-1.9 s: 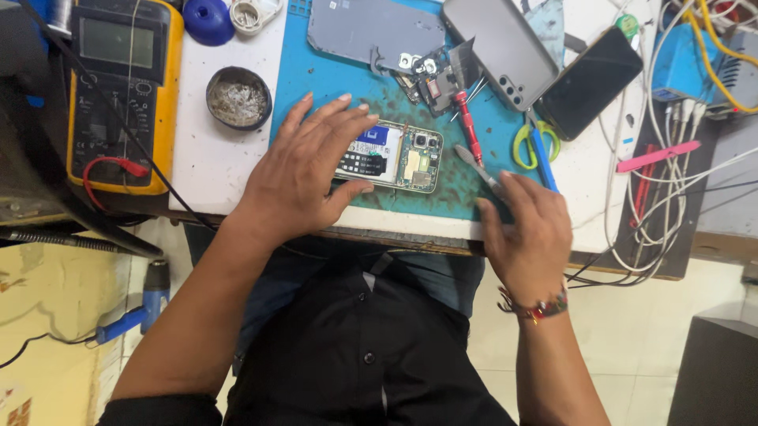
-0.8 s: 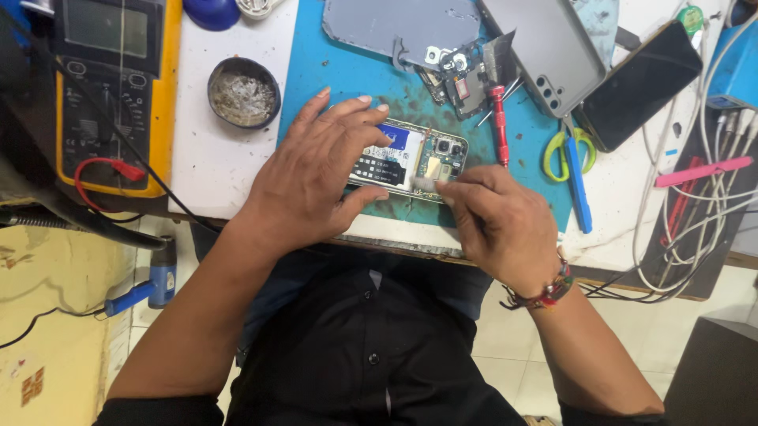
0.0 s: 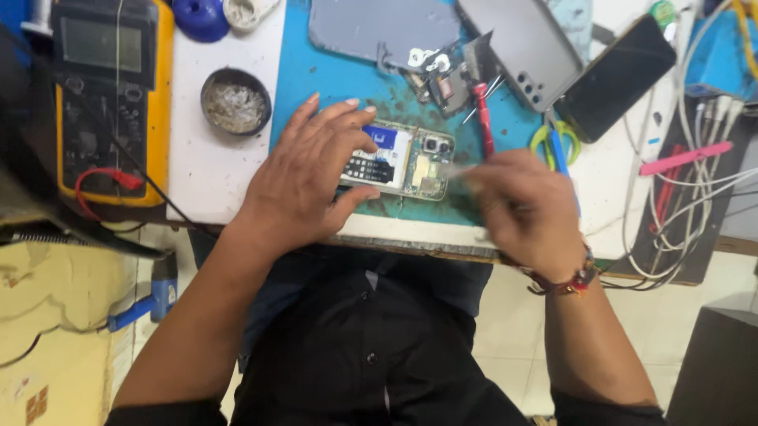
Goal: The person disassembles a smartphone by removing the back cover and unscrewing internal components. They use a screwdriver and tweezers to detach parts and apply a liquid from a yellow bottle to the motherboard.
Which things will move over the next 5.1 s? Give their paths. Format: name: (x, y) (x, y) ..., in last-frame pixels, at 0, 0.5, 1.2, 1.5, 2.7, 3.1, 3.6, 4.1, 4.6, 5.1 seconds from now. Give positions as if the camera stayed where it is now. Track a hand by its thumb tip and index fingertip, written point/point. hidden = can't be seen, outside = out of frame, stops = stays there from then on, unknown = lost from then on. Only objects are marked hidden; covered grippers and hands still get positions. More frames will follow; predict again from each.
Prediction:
flat metal scalpel pry tool: (469, 174) (656, 90) stops
metal tweezers: (486, 97) (494, 88) (541, 148) (537, 190) (444, 249) (461, 247) (447, 248) (453, 258) (460, 245) (444, 251)
red precision screwdriver: (484, 121) (485, 103) (529, 140) stops
left hand: (376, 198)/(368, 152) (374, 194)/(368, 141) (376, 201)/(371, 138) (381, 201)/(376, 129) (380, 199)/(375, 139) (381, 199)/(375, 140) (381, 199)/(371, 148) (382, 200)/(366, 152) (393, 208)/(369, 154) (392, 208)/(369, 151)
right hand: (485, 187)/(473, 179) (490, 140)/(470, 119) (542, 141)/(555, 131) (510, 171)/(516, 162) (429, 231)/(433, 221) (439, 231)/(447, 217) (426, 235)/(425, 223) (426, 241)/(429, 227) (436, 224)/(444, 205) (427, 225)/(431, 210)

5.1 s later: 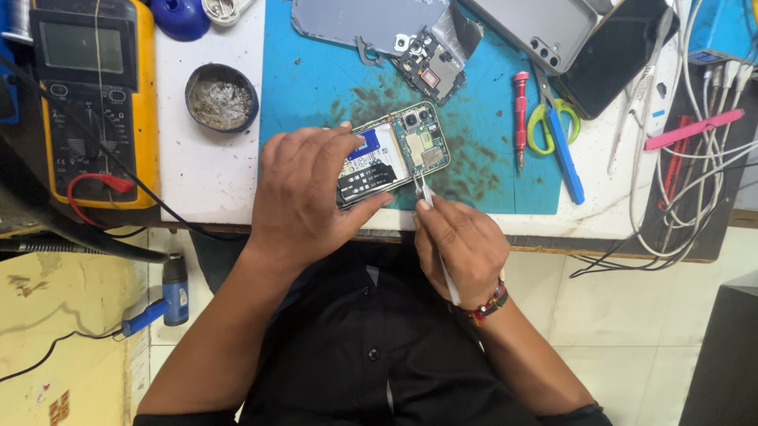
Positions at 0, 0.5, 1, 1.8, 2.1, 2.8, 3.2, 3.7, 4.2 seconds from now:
opened smartphone with exposed battery and board: (384, 155) (390, 156) (397, 155) stops
metal tweezers: (438, 240) (442, 233) (436, 233) (440, 235) (490, 208) (444, 197) (461, 198) (521, 182) (520, 180)
left hand: (385, 198)/(356, 140) (396, 199)/(361, 143) (405, 201)/(383, 136) (404, 203)/(397, 141) (405, 205)/(396, 140) (404, 203)/(395, 138) (403, 205)/(393, 141) (407, 204)/(396, 137) (406, 193)/(399, 141)
right hand: (422, 214)/(424, 198) (424, 209)/(430, 189) (423, 209)/(422, 190) (424, 211)/(426, 196) (471, 195)/(485, 166) (423, 179)/(425, 172) (439, 180)/(442, 175) (496, 163)/(504, 140) (485, 161)/(492, 151)

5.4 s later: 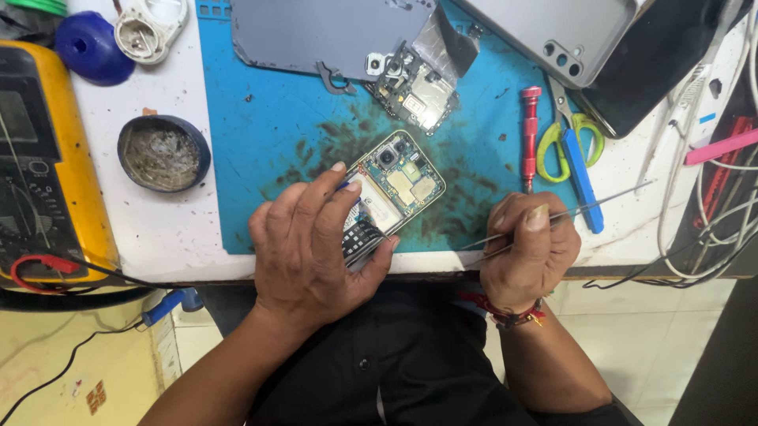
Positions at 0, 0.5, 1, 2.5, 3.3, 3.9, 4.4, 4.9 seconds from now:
opened smartphone with exposed battery and board: (379, 199) (380, 202) (376, 202) (373, 209) (364, 212) (362, 218) (359, 222) (356, 223)
metal tweezers: (554, 218) (495, 259) (483, 260) (577, 206) (456, 195) (530, 227) (457, 218) (456, 208)
left hand: (386, 238)/(349, 183) (389, 246)/(352, 183) (389, 247)/(354, 198) (384, 252)/(341, 236) (380, 252)/(338, 235) (375, 256)/(334, 237) (369, 264)/(332, 233) (372, 264)/(331, 235)
right hand: (538, 213)/(509, 221) (468, 225)/(476, 207) (460, 226)/(464, 213) (560, 197)/(540, 160) (432, 182)/(438, 180) (478, 192)/(501, 204) (425, 195)/(447, 206) (418, 172)/(443, 190)

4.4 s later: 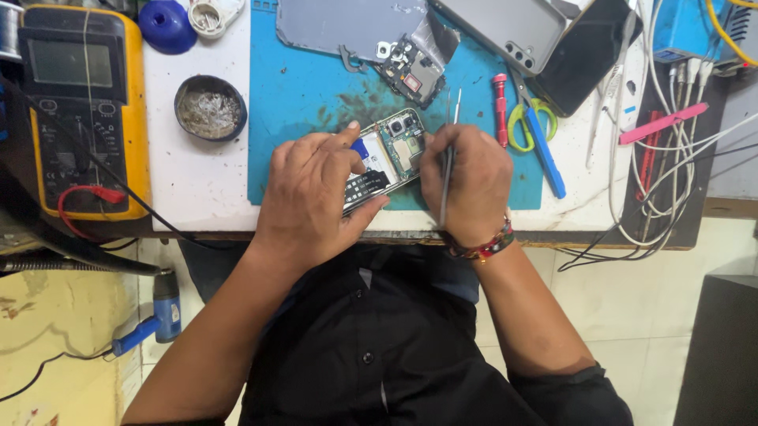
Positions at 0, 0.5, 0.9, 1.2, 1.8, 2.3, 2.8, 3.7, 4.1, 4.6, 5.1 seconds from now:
metal tweezers: (450, 157) (450, 144) (478, 133) (558, 118) (532, 150) (461, 188) (457, 182) (476, 165) (482, 157) (478, 165) (542, 132)
left hand: (382, 202)/(356, 165) (385, 201)/(355, 167) (383, 198)/(355, 169) (382, 199)/(355, 166) (381, 200)/(355, 163) (384, 201)/(358, 172) (382, 202)/(355, 174) (379, 206)/(353, 183) (380, 203)/(351, 182) (383, 201)/(354, 181) (382, 202)/(356, 172)
right hand: (425, 144)/(443, 145) (421, 120)/(440, 128) (440, 107)/(462, 115) (541, 91)/(564, 98) (503, 116)/(504, 86) (436, 162)/(445, 140) (430, 157)/(437, 136) (444, 151)/(446, 130) (446, 144)/(445, 125) (443, 146)/(446, 128) (528, 103)/(527, 78)

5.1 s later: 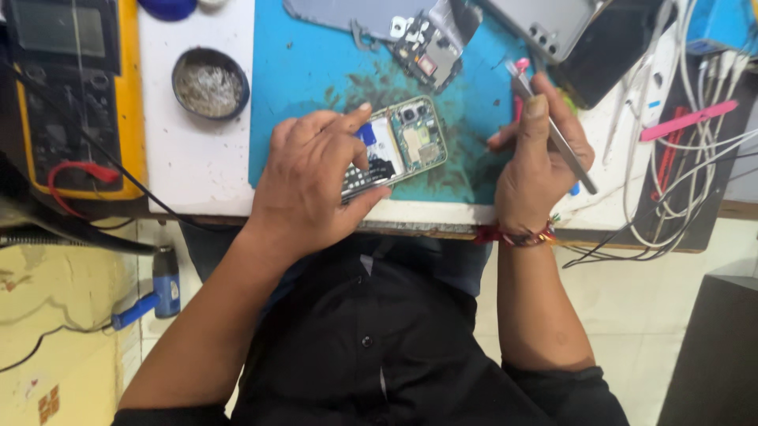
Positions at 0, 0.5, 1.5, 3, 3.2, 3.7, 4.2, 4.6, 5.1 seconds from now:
metal tweezers: (551, 127) (553, 134) (529, 195) (463, 207) (469, 208) (457, 176) (499, 192) (478, 203) (464, 202)
left hand: (382, 195)/(356, 163) (471, 138)/(486, 80) (503, 204)/(503, 171) (379, 198)/(353, 140) (381, 197)/(346, 158) (382, 198)/(344, 166) (384, 201)/(352, 119) (384, 197)/(352, 117) (383, 191)/(349, 150)
right hand: (538, 96)/(539, 69) (558, 116)/(526, 98) (535, 190)/(508, 174) (447, 178)/(451, 162) (446, 174)/(451, 158) (442, 152)/(449, 130) (473, 171)/(480, 151) (453, 172)/(459, 156) (448, 166)/(449, 149)

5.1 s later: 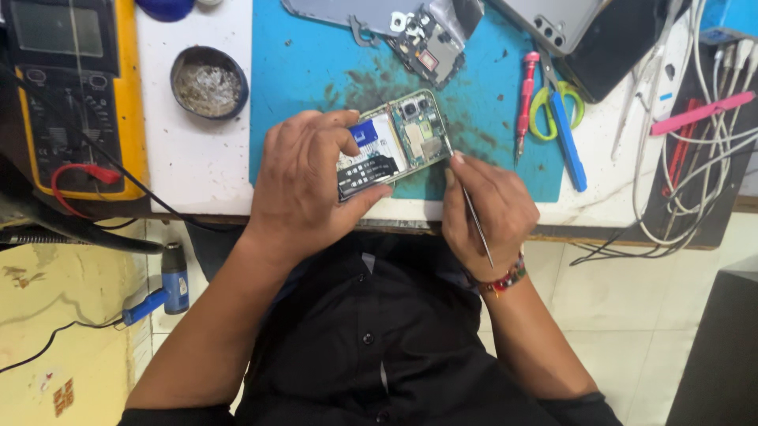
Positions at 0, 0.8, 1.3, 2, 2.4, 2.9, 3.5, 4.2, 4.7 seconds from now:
metal tweezers: (469, 202) (463, 214) (453, 192) (451, 179) (550, 172) (490, 163) (464, 161) (459, 166) (478, 127)
left hand: (386, 190)/(351, 148) (387, 193)/(346, 156) (387, 196)/(350, 161) (384, 194)/(346, 161) (400, 190)/(365, 122) (397, 204)/(352, 116) (393, 193)/(353, 109) (394, 189)/(348, 151) (392, 189)/(348, 153)
right hand: (453, 164)/(455, 148) (449, 173)/(449, 155) (447, 172)/(446, 151) (443, 156)/(447, 132) (549, 158)/(526, 138) (459, 148)/(464, 126) (432, 132)/(436, 118) (442, 133)/(445, 120) (451, 107)/(460, 84)

